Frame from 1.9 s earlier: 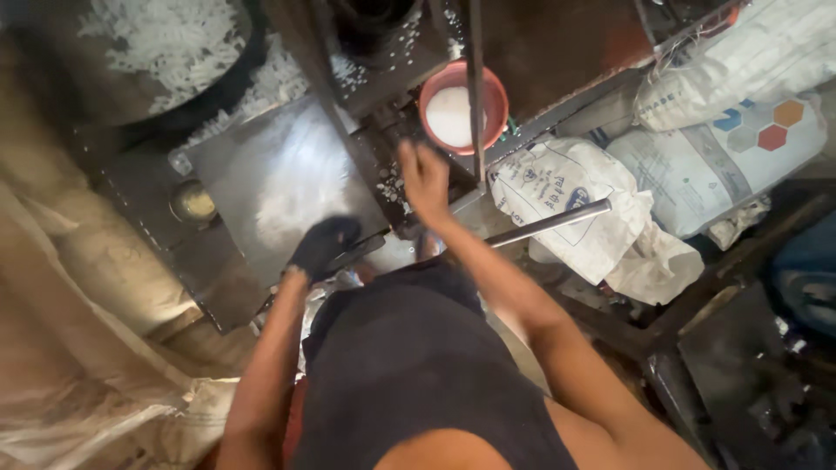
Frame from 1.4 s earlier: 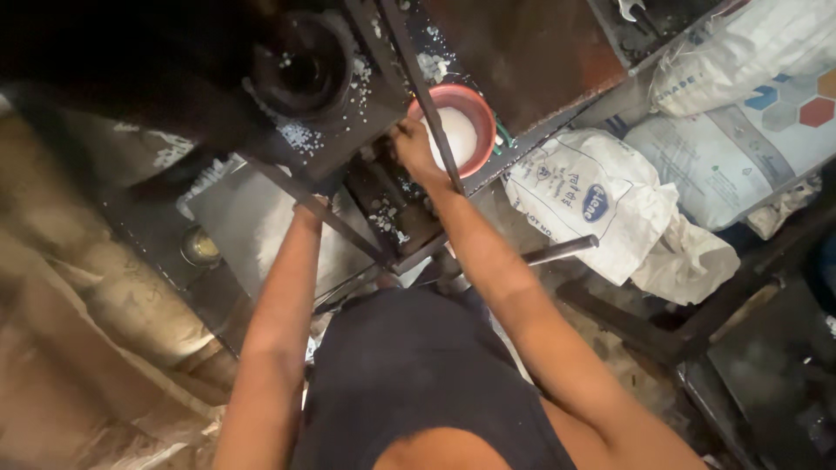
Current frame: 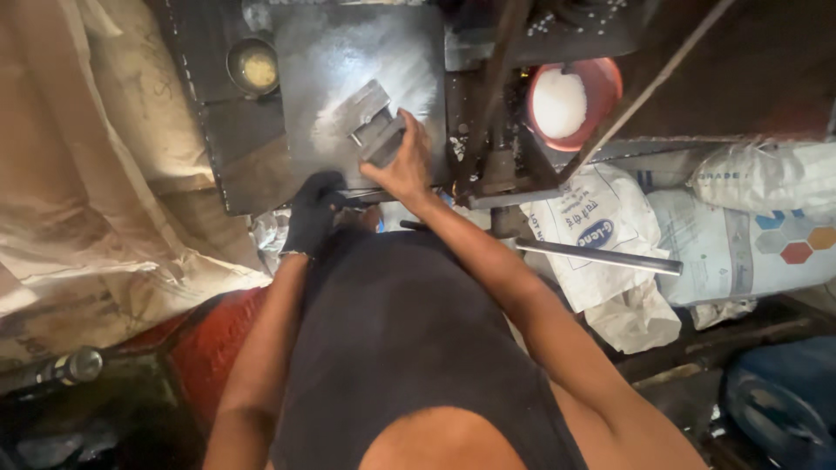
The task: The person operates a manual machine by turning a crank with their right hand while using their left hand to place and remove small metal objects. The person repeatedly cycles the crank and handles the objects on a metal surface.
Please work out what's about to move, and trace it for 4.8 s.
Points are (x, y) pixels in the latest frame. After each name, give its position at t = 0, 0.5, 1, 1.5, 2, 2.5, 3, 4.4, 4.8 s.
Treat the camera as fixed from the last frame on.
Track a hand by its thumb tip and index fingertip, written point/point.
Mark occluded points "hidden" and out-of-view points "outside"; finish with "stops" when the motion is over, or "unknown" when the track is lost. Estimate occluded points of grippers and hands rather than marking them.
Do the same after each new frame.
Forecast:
steel mold block with guide pins: (359, 110) (359, 110) (359, 110) (374, 127) (396, 144) (434, 143) (426, 138) (372, 127) (370, 134)
flat steel mold plate: (384, 140) (425, 118) hidden hidden hidden hidden hidden hidden hidden
white molded plastic piece: hidden hidden hidden hidden hidden hidden hidden (387, 149) (397, 45)
left hand: (343, 198)/(340, 177) (432, 133)/(429, 109) (480, 77)/(483, 62) (392, 161)/(379, 92) (397, 112)/(410, 113) (446, 170)/(456, 92) (431, 153)/(436, 111) (355, 93)/(360, 95) (337, 151)/(323, 124)
right hand: (365, 162)/(406, 107) (494, 169)/(496, 161) (531, 150)/(534, 147) (533, 149)/(536, 146) (532, 152)/(534, 150) (528, 154)/(530, 151) (528, 154)/(532, 149) (401, 155)/(396, 157) (410, 72)/(402, 68)

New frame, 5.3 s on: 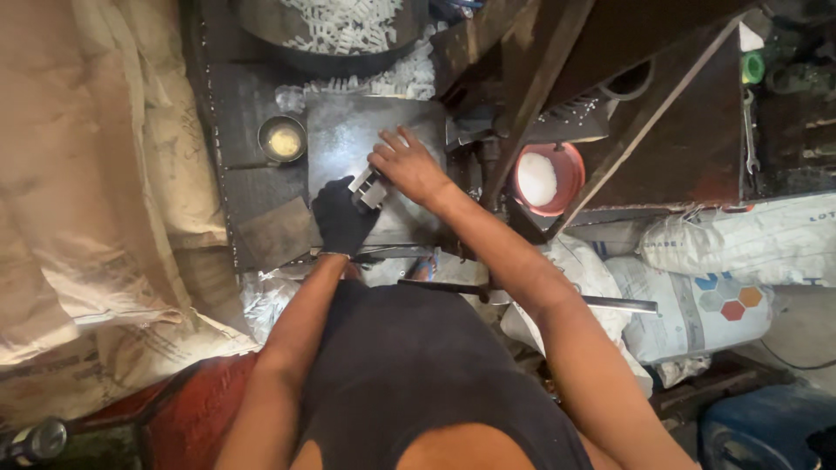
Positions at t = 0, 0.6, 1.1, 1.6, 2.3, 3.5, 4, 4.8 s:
steel mold block with guide pins: (372, 195) (366, 189) (366, 189) (366, 189) (374, 177) hidden hidden hidden
flat steel mold plate: hidden hidden hidden (398, 210) (385, 185) hidden hidden hidden
steel crank handle bar: (503, 295) (503, 295) (503, 295) (503, 295) (503, 295) (503, 295) (485, 297) (463, 296)
left hand: (376, 204)/(353, 179) (429, 217)/(418, 198) (448, 163)/(447, 148) (365, 231)/(352, 215) (385, 203)/(360, 174) (475, 143)/(468, 128) (373, 204)/(379, 202) (393, 310)/(384, 298)
right hand: (382, 171)/(373, 160) (502, 224)/(504, 222) (508, 216)/(511, 214) (393, 217)/(422, 183) (451, 236)/(448, 227) (513, 210)/(515, 208) (527, 301)/(535, 296) (606, 299)/(582, 283)

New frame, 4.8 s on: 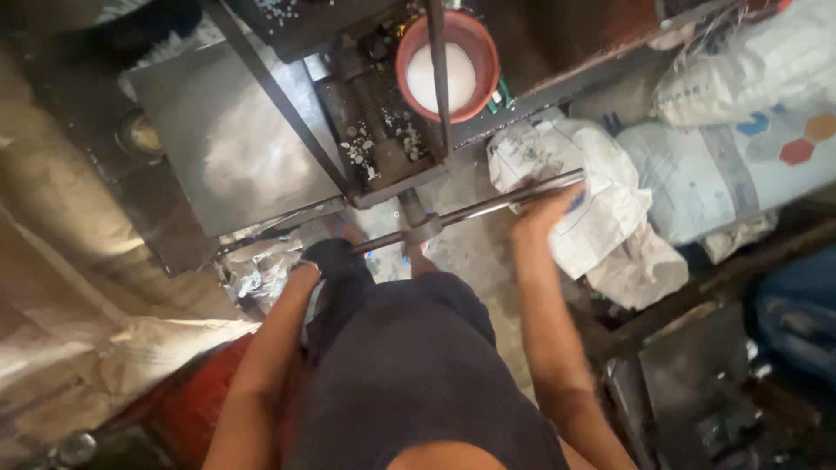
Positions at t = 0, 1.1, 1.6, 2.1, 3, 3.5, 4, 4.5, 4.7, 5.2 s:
steel crank handle bar: (431, 227) (425, 209) (452, 216) stops
left hand: (351, 268)/(342, 257) (339, 171)/(332, 148) (385, 115)/(395, 117) (384, 123)/(395, 124) (374, 139)/(379, 136) (376, 138)/(382, 139) (375, 143)/(380, 140) (382, 115)/(385, 111) (385, 111)/(392, 110) (373, 208)/(363, 204)
right hand: (576, 182)/(549, 172) (552, 115)/(554, 130) unknown

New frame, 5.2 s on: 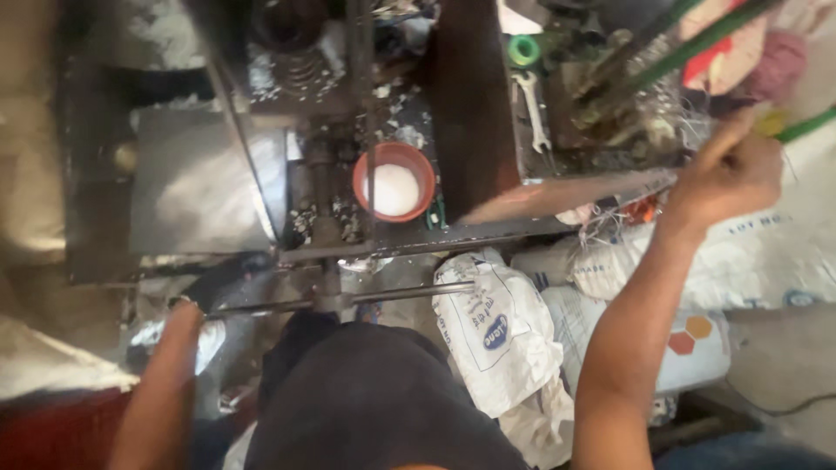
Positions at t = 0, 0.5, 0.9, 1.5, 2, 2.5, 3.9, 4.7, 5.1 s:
flat steel mold plate: hidden hidden hidden hidden hidden hidden (191, 182) (270, 145) hidden
steel crank handle bar: (334, 302) (337, 297) (350, 299) (350, 294) (365, 302) (414, 316) stops
left hand: (259, 274)/(255, 269) (237, 314)/(230, 313) (245, 301)/(240, 304) (265, 265)/(281, 265) (241, 236)/(234, 211) (317, 141)/(315, 133) (145, 234)/(148, 227) (277, 146)/(277, 135) (280, 144)/(279, 138)
right hand: (756, 113)/(731, 146) (487, 260)/(472, 266) (505, 256)/(488, 271) (166, 301)/(166, 300) (240, 247)/(243, 248) (364, 145)/(359, 141) (177, 205)/(210, 152) (322, 203)/(324, 198) (320, 200)/(326, 196)

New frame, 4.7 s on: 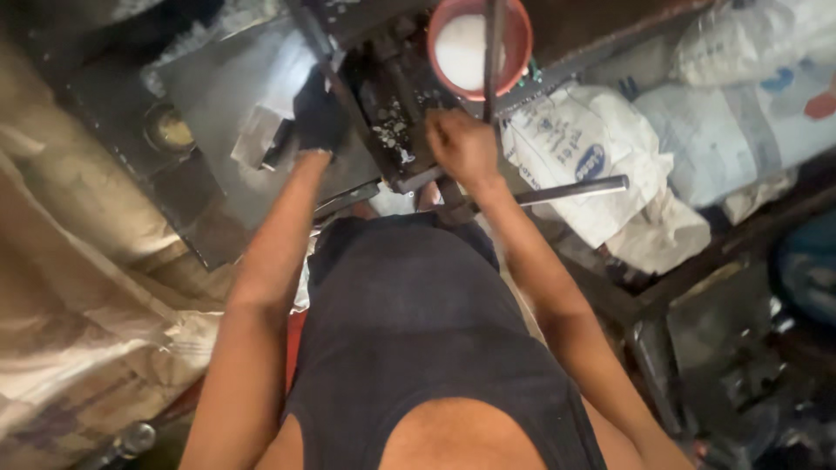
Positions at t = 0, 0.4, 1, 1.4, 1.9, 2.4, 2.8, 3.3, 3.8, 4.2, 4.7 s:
steel mold block with guide pins: (261, 138) (261, 138) (268, 152) (294, 144) (334, 128) (319, 125) (327, 132) (258, 156) (250, 155) (253, 148) (251, 163)
white molded plastic piece: hidden hidden hidden hidden hidden hidden hidden hidden (298, 150) (315, 156) (202, 21)
left hand: (335, 70)/(328, 55) (335, 64)/(328, 57) (308, 175)/(248, 125) (282, 120)/(298, 106) (344, 148)/(324, 105) (324, 153)/(301, 105) (334, 142)/(323, 101) (243, 126)/(230, 108) (235, 121)/(235, 113) (243, 123)/(246, 119) (292, 184)/(235, 153)
right hand: (429, 124)/(429, 118) (425, 122)/(427, 114) (430, 107)/(435, 101) (438, 106)/(442, 102) (438, 109)/(442, 106) (431, 111)/(435, 106) (433, 114)/(436, 107) (317, 180)/(314, 175) (302, 150)/(303, 155) (333, 161)/(331, 163) (225, 46)/(210, 10)

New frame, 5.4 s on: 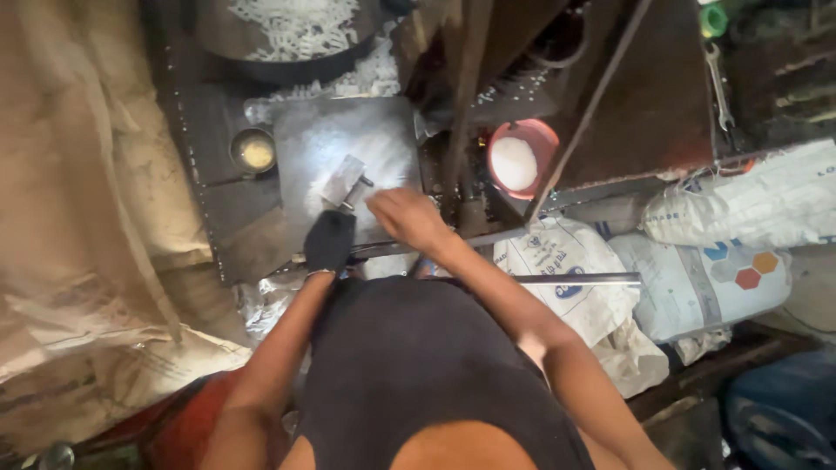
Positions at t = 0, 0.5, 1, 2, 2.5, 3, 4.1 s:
steel mold block with guide pins: (344, 181) (354, 170) (354, 170) (337, 153) (405, 104) hidden hidden
flat steel mold plate: hidden hidden (403, 159) (355, 163) (412, 115) hidden hidden
steel crank handle bar: (525, 279) (525, 279) (525, 279) (525, 279) (525, 279) (525, 279) (450, 272)
left hand: (358, 221)/(346, 218) (421, 128)/(413, 115) (405, 172)/(394, 155) (356, 179)/(327, 152) (413, 124)/(387, 87) (424, 120)/(412, 100) (360, 224)/(365, 218)
right hand: (376, 214)/(370, 203) (483, 187)/(486, 184) (457, 202)/(457, 199) (425, 200)/(421, 196) (478, 184)/(482, 184) (474, 174)/(477, 181) (453, 254)/(452, 253)

